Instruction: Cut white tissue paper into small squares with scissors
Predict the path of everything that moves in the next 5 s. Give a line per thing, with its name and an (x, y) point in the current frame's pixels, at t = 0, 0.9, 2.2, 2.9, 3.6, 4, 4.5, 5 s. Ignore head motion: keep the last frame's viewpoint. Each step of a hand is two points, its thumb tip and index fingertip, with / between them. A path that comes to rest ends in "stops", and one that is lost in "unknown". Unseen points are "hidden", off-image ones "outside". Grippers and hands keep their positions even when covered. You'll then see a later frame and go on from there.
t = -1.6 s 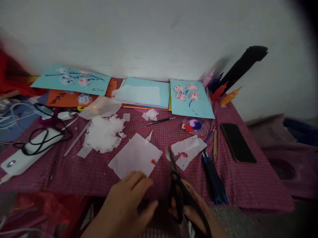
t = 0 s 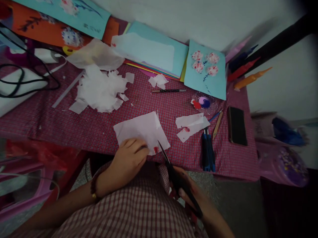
black-handled scissors: (174, 175) (171, 171) (164, 160) (162, 150) (160, 146) (157, 142) (158, 142) (179, 145)
white tissue paper sheet: (141, 134) (138, 132) (135, 131) (132, 131) (133, 131) (133, 131) (131, 131) (130, 135)
left hand: (145, 153)/(148, 154) (145, 154)/(148, 154) (144, 153)/(148, 154) (140, 152)/(145, 155) (141, 153)/(146, 155) (141, 154)/(146, 156) (145, 159)/(145, 157) (129, 140)/(135, 138)
right hand: (179, 188)/(168, 169) (174, 183)/(166, 170) (168, 169)/(162, 168) (161, 156)/(160, 159) (160, 151)/(159, 157) (157, 145)/(157, 150) (158, 146)/(157, 151) (186, 159)/(175, 150)

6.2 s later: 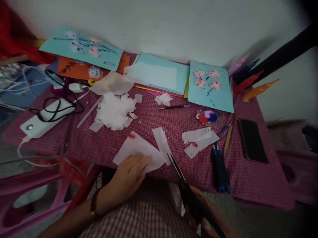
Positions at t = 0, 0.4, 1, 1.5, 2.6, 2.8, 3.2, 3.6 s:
black-handled scissors: hidden (185, 206) (181, 205) (175, 195) (166, 186) (166, 186) (165, 183) (158, 176)
white tissue paper sheet: (139, 153) (140, 155) (140, 156) (141, 155) (138, 157) (138, 157) (136, 160) (137, 161)
left hand: (140, 169)/(150, 159) (145, 175)/(149, 173) (145, 178)/(149, 178) (146, 179)/(150, 179) (144, 183)/(148, 183) (145, 183)/(147, 183) (141, 184)/(145, 185) (141, 184)/(145, 185)

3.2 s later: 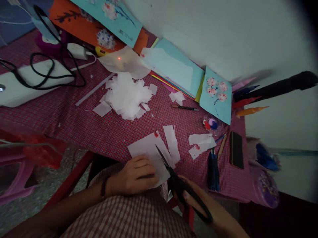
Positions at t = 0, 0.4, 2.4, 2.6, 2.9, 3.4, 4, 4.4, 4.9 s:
black-handled scissors: (176, 180) (173, 174) (183, 186) (177, 187) (173, 191) (174, 189) (168, 185) (169, 183) (165, 186)
white tissue paper sheet: (149, 155) (148, 156) (112, 132) (128, 148) (133, 149) stops
left hand: (155, 181)/(158, 181) (155, 180)/(157, 182) (107, 133)/(99, 136) (133, 162)/(134, 166) (137, 168)/(139, 169) (138, 171)/(139, 172) (135, 173)/(138, 174) (134, 173)/(137, 174) (137, 176)/(139, 176)
right hand: (182, 193)/(170, 185) (175, 184)/(166, 179) (197, 212)/(177, 186) (186, 201)/(167, 185) (187, 217)/(168, 189) (183, 209)/(170, 188) (177, 200)/(166, 181) (175, 197)/(166, 181) (176, 210)/(161, 183)

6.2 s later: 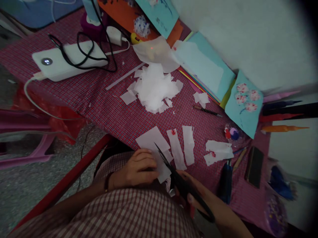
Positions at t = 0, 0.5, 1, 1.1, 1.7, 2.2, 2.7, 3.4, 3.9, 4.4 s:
black-handled scissors: (178, 178) (178, 176) (193, 170) (194, 170) (193, 163) (194, 166) (197, 167) (197, 169) (196, 167) (222, 161)
white tissue paper sheet: (153, 149) (153, 151) (170, 137) (173, 138) (176, 136) (179, 138) (178, 138) (178, 141) (182, 141) (169, 105)
left hand: (155, 178)/(158, 176) (156, 183)/(158, 177) (171, 137)/(173, 129) (180, 137)/(179, 133) (185, 131)/(185, 132) (185, 126)/(182, 131) (182, 128)/(177, 135) (181, 130)/(174, 143) (187, 130)/(178, 141) (174, 100)/(168, 96)
right hand: (188, 198)/(169, 177) (183, 190)/(169, 171) (217, 196)/(181, 173) (216, 198)/(182, 170) (207, 189)/(184, 161) (208, 189)/(185, 161) (210, 191)/(186, 162) (203, 188)/(186, 160) (199, 178)/(186, 157) (250, 185)/(197, 160)

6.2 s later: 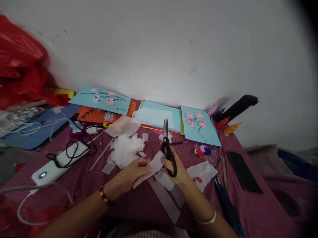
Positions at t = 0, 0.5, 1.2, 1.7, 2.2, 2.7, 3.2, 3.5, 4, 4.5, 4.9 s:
black-handled scissors: (167, 147) (156, 159) (154, 158) (154, 157) (152, 161) (154, 158) (157, 153) (155, 155) (156, 158) (152, 162) (152, 162)
white tissue paper sheet: (150, 169) (132, 132) (137, 142) (136, 142) (134, 140) (133, 138) (133, 140) (133, 140) (133, 141) (133, 141) (137, 145)
right hand: (161, 159)/(163, 148) (160, 169)/(153, 157) (157, 163)/(151, 158) (157, 162)/(153, 161) (155, 169)/(150, 166) (160, 163)/(153, 165) (167, 156)/(152, 157) (166, 159)/(150, 162) (171, 166)/(150, 163) (159, 171)/(149, 165) (157, 169)/(149, 164)

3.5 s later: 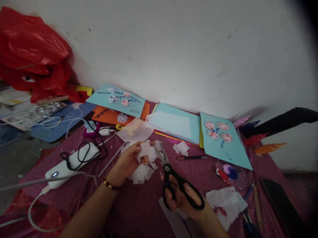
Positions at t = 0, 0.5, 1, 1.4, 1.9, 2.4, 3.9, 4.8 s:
black-handled scissors: (171, 173) (173, 179) (166, 181) (167, 182) (166, 177) (164, 182) (164, 177) (180, 183)
white tissue paper sheet: (146, 151) (146, 152) (146, 151) (150, 157) (149, 156) (144, 154) (141, 149) (153, 154)
left hand: (144, 150)/(144, 148) (146, 150)/(144, 150) (144, 151)/(142, 153) (153, 154)/(146, 159) (148, 157)/(146, 160) (145, 155)/(144, 157) (143, 153)/(144, 149) (155, 158)/(157, 157)
right hand: (185, 184)/(164, 180) (193, 198)/(163, 182) (176, 199)/(162, 183) (174, 195)/(162, 182) (170, 186)/(164, 184) (171, 196)/(161, 189) (174, 189)/(159, 181) (200, 196)/(169, 189)

